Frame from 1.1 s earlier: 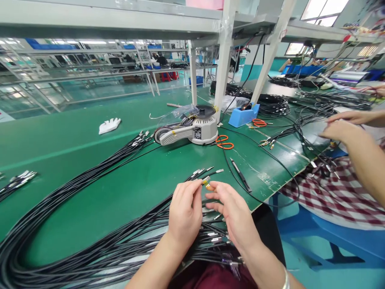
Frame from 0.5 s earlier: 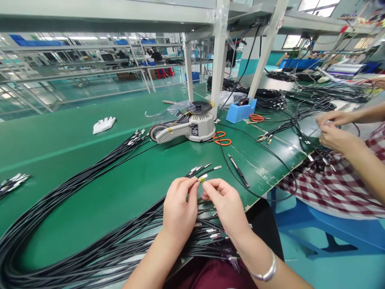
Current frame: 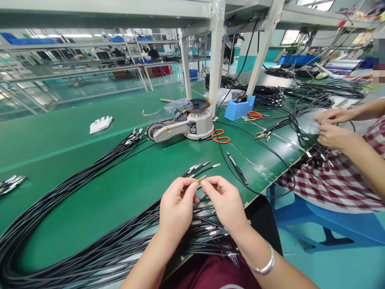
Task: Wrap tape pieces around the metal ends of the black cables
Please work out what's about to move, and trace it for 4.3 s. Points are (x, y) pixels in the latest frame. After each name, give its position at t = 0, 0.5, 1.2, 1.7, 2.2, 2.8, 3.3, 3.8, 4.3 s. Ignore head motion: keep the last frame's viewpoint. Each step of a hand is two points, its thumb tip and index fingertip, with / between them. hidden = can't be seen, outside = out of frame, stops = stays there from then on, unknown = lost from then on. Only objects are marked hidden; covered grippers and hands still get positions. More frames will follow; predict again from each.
black cable with metal end: (199, 181) (200, 181) (201, 197) (208, 189) (210, 193) (204, 192) (213, 190) (216, 190) (216, 192)
yellow tape piece: (200, 181) (200, 181) (202, 196) (209, 188) (211, 192) (214, 186) (216, 188) (219, 188) hidden
left hand: (197, 184)/(199, 188) (199, 184)/(199, 191) (204, 199)/(202, 211) (207, 192)/(208, 198) (211, 195)/(214, 202) (193, 195)/(195, 194) (212, 195)/(212, 203) (217, 193)/(217, 202) (217, 195)/(217, 205)
right hand: (203, 183)/(202, 186) (204, 183)/(202, 186) (204, 194)/(201, 191) (217, 182)/(213, 183) (214, 191)/(214, 195) (217, 183)/(219, 189) (220, 185)/(221, 190) (223, 188)/(222, 191) (222, 191)/(222, 194)

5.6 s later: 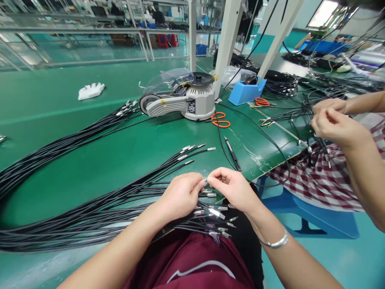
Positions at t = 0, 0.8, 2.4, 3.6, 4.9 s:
black cable with metal end: hidden (185, 161) (177, 156) (181, 157) (178, 155)
yellow tape piece: hidden hidden (210, 82) (182, 161) (179, 156)
left hand: (204, 181)/(201, 194) (184, 162)/(186, 166) (176, 161)/(178, 158) (175, 167)/(183, 166) (175, 164)/(177, 156)
right hand: (209, 180)/(209, 183) (225, 179)/(221, 186) (214, 73)/(213, 77) (183, 159)/(183, 164) (182, 158)/(181, 163)

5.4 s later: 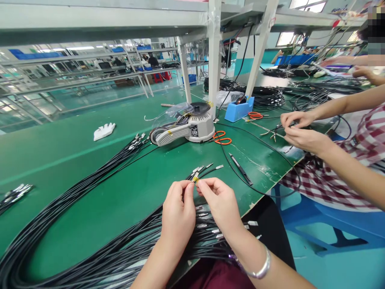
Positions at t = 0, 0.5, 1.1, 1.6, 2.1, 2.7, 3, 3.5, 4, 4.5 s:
left hand: (193, 184)/(195, 188) (192, 183)/(195, 189) (191, 183)/(194, 193) (192, 183)/(195, 192) (199, 188)/(198, 190) (197, 189)/(193, 182) (197, 190)/(199, 182) (198, 190)/(201, 184) (197, 189)/(197, 186) (196, 193)/(201, 190)
right hand: (199, 182)/(198, 185) (198, 181)/(196, 185) (195, 181)/(193, 185) (198, 183)/(194, 186) (205, 186)/(203, 187) (203, 186)/(202, 188) (207, 185)/(200, 186) (202, 181)/(200, 184) (203, 187)/(202, 191) (201, 184)/(200, 187)

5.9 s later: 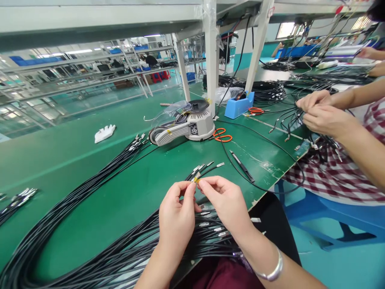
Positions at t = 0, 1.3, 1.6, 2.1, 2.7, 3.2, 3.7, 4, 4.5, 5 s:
black cable with metal end: (196, 179) (194, 179) (195, 181) (200, 201) (218, 195) (212, 206) (213, 206) (225, 205) stops
yellow tape piece: (196, 180) (194, 181) (195, 183) (202, 200) (214, 200) (223, 200) (225, 201) (228, 204) (229, 203) hidden
left hand: (195, 184)/(196, 188) (193, 184)/(196, 196) (195, 186)/(195, 205) (203, 203)/(202, 217) (218, 198)/(219, 209) (203, 199)/(207, 195) (205, 221)/(207, 219) (228, 210)/(226, 211) (228, 209)/(228, 205) (229, 211)/(230, 208)
right hand: (200, 182)/(198, 185) (197, 181)/(193, 187) (199, 184)/(197, 188) (206, 198)/(202, 197) (220, 194)/(219, 196) (228, 197)/(229, 199) (229, 200)/(231, 203) (231, 201)/(234, 206) (232, 202)/(236, 208) (234, 205)/(236, 209)

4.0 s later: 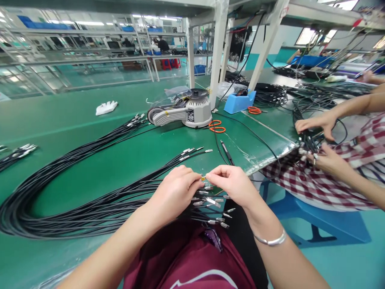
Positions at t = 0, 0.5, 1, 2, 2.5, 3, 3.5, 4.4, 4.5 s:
black cable with metal end: (205, 152) (205, 152) (205, 152) (205, 152) (207, 149) (194, 147) (188, 144) (205, 155) (205, 155)
yellow tape piece: hidden hidden hidden hidden hidden hidden (208, 86) (206, 156) (206, 156)
left hand: (203, 183)/(202, 185) (203, 182)/(204, 181) (204, 184)/(206, 184) (197, 179)/(199, 183) (203, 148)/(206, 150) (192, 149)/(196, 151) (187, 147)/(188, 144) (200, 162)/(204, 161) (199, 162)/(205, 161)
right hand: (206, 176)/(209, 182) (208, 177)/(211, 184) (209, 179)/(210, 185) (212, 194)/(213, 201) (235, 172)/(234, 185) (212, 91)/(211, 97) (211, 85)/(210, 90) (209, 157)/(205, 159) (209, 157)/(205, 159)

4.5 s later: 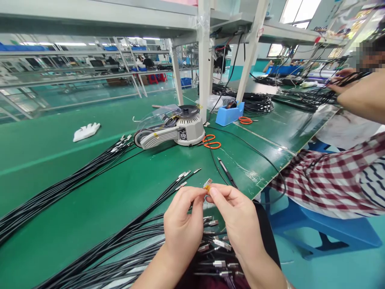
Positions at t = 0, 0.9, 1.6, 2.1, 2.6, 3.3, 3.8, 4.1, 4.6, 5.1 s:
black cable with metal end: (206, 185) (204, 183) (203, 182) (204, 183) (202, 187) (208, 194) (224, 203) (228, 212) (231, 210) (233, 210)
yellow tape piece: (208, 189) (205, 185) (202, 184) (202, 184) (201, 189) (209, 194) (221, 203) (228, 209) (234, 205) (235, 206)
left hand: (202, 197)/(208, 196) (201, 192)/(201, 184) (202, 188)/(203, 192) (203, 189)/(206, 197) (201, 193)/(199, 209) (209, 197)/(210, 206) (227, 204)/(222, 217) (231, 209)/(233, 223) (229, 216)/(228, 222) (232, 210)/(231, 221)
right hand: (212, 190)/(207, 191) (211, 187)/(206, 189) (208, 185)/(205, 189) (207, 184)/(204, 191) (204, 189)/(204, 193) (222, 183)/(206, 182) (225, 196)/(228, 202) (234, 205)/(235, 208) (239, 202)/(240, 206) (240, 203)/(242, 210)

